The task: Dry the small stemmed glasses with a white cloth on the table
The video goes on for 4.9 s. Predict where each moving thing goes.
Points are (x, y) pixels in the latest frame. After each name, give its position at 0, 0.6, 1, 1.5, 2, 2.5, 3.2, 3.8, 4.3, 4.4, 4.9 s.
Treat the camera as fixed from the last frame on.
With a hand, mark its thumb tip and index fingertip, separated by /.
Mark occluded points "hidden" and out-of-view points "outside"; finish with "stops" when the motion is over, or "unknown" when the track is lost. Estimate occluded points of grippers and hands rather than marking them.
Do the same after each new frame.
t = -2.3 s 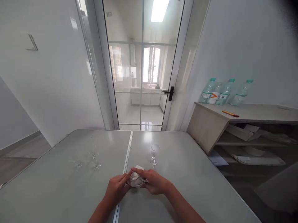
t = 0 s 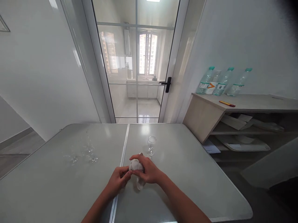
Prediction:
white cloth: (137, 169) (136, 166) (135, 172) (137, 169) (134, 167) (134, 164) (134, 161) (134, 160) (132, 164) (134, 159) (127, 160)
small clear stemmed glass: (133, 167) (130, 165) (130, 173) (132, 165) (130, 165) (130, 164) (130, 164) (128, 165) (129, 175) (126, 170) (127, 171)
left hand: (132, 171)/(129, 181) (132, 171)/(130, 164) (126, 167)/(125, 178) (132, 169)/(130, 175) (131, 171)/(129, 172) (130, 169)/(129, 162) (129, 169)/(127, 161) (126, 170)/(125, 161) (125, 178)/(130, 179) (120, 170)/(128, 170) (130, 176)/(130, 167)
right hand: (134, 173)/(131, 161) (135, 162)/(132, 156) (136, 182)/(128, 167) (136, 165)/(130, 156) (133, 170)/(128, 155) (130, 167)/(129, 158) (132, 168)/(129, 160) (135, 165)/(130, 156) (139, 158)/(129, 156) (139, 159)/(132, 150) (132, 164)/(127, 162)

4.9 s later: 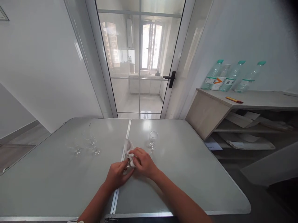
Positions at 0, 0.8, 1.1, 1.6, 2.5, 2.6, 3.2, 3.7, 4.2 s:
white cloth: (129, 154) (132, 149) (138, 156) (136, 159) (134, 154) (135, 155) (134, 169) (131, 167) (132, 169)
small clear stemmed glass: (129, 164) (130, 158) (136, 163) (131, 153) (130, 152) (130, 152) (125, 154) stops
left hand: (131, 168)/(131, 160) (129, 163)/(122, 171) (134, 169)/(131, 175) (130, 159)/(130, 167) (132, 164)/(135, 163) (132, 164)/(134, 165) (123, 159)/(125, 148) (126, 157)/(124, 147) (120, 156)/(125, 148)
right hand: (134, 158)/(128, 155) (134, 160)/(128, 155) (140, 149)/(138, 152) (139, 148)/(134, 147) (135, 158)/(132, 152) (135, 159)/(131, 152) (129, 165)/(128, 166) (130, 161)/(129, 162) (128, 164)/(129, 167)

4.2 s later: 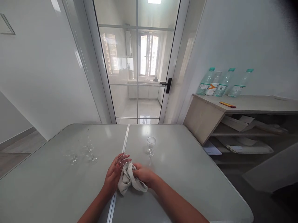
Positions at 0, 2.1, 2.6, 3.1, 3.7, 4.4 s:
white cloth: (129, 178) (129, 186) (127, 186) (127, 186) (132, 159) (133, 165)
small clear stemmed glass: (124, 161) (120, 167) (120, 165) (120, 166) (119, 160) (118, 164)
left hand: (117, 164)/(122, 155) (113, 167)/(121, 157) (112, 164)/(122, 157) (113, 164)/(122, 157) (111, 165)/(116, 153) (118, 172)/(116, 157)
right hand: (125, 173)/(126, 175) (126, 177)/(127, 175) (123, 178)/(125, 181) (126, 178)/(128, 177) (137, 163)/(135, 164) (135, 162)/(138, 159)

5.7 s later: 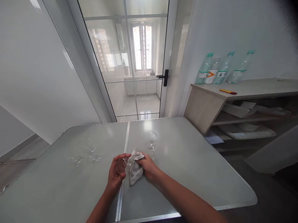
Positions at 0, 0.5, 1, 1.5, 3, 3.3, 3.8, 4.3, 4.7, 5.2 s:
white cloth: (135, 167) (141, 162) (137, 180) hidden (170, 172) (148, 183) (133, 151) (129, 164) (128, 165) (131, 165)
small clear stemmed glass: (122, 165) (119, 161) (124, 164) (144, 157) (164, 143) stops
small clear stemmed glass: (96, 157) (96, 157) (96, 157) (96, 157) (96, 157) (93, 154) (126, 160) (128, 167) (127, 167) (130, 166)
left hand: (124, 174)/(123, 157) (122, 168)/(117, 154) (127, 166)/(124, 153) (128, 164)/(125, 151) (99, 152)/(87, 154) (97, 152)/(90, 152) (124, 165)/(121, 154) (126, 171)/(128, 159) stops
right hand: (135, 162)/(135, 158) (140, 160)/(139, 161) (139, 184)/(129, 172) (147, 184)/(142, 172) (176, 176)/(167, 165) (149, 175)/(149, 177) (134, 152)/(135, 150) (128, 169)/(124, 158) (129, 167)/(127, 162) (132, 155)/(129, 153)

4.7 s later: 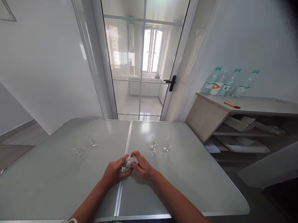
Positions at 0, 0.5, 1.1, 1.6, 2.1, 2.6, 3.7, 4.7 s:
white cloth: (132, 162) (134, 162) (133, 162) (136, 159) (135, 160) (137, 160) (136, 161) (139, 162)
small clear stemmed glass: (128, 164) (130, 163) (129, 163) (133, 160) (130, 162) (133, 162) stops
right hand: (132, 163)/(131, 159) (136, 153)/(132, 150) (137, 155)/(133, 153) (140, 149)/(139, 148) (139, 155)/(134, 153) (139, 150)/(137, 150) (137, 153)/(134, 153) (139, 151)/(138, 151)

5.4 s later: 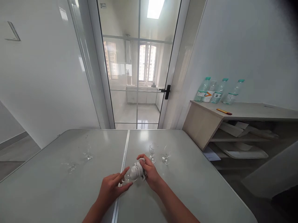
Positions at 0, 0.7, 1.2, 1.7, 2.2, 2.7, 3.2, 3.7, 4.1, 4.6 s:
white cloth: (137, 170) (131, 166) (130, 173) (125, 165) (136, 176) (124, 167) (143, 184) (134, 162) (131, 179) (140, 182)
small clear stemmed glass: (132, 174) (126, 177) (123, 172) (123, 177) (128, 175) (122, 179) (131, 182) (127, 166) (127, 180) (130, 171)
left hand: (128, 183)/(128, 169) (126, 181)/(123, 180) (123, 174)/(116, 177) (125, 178)/(120, 178) (125, 178)/(117, 182) (124, 179)/(122, 176) (131, 188)/(128, 188) (124, 173)/(117, 177) (125, 184)/(127, 184) (127, 179)/(122, 183)
right hand: (141, 159)/(138, 160) (132, 182)/(124, 178) (139, 163)/(130, 161) (132, 178)/(123, 171) (139, 163)/(128, 163) (130, 181)/(119, 175) (135, 168)/(133, 175) (133, 169)/(133, 156) (134, 180)/(124, 172) (139, 159)/(131, 163)

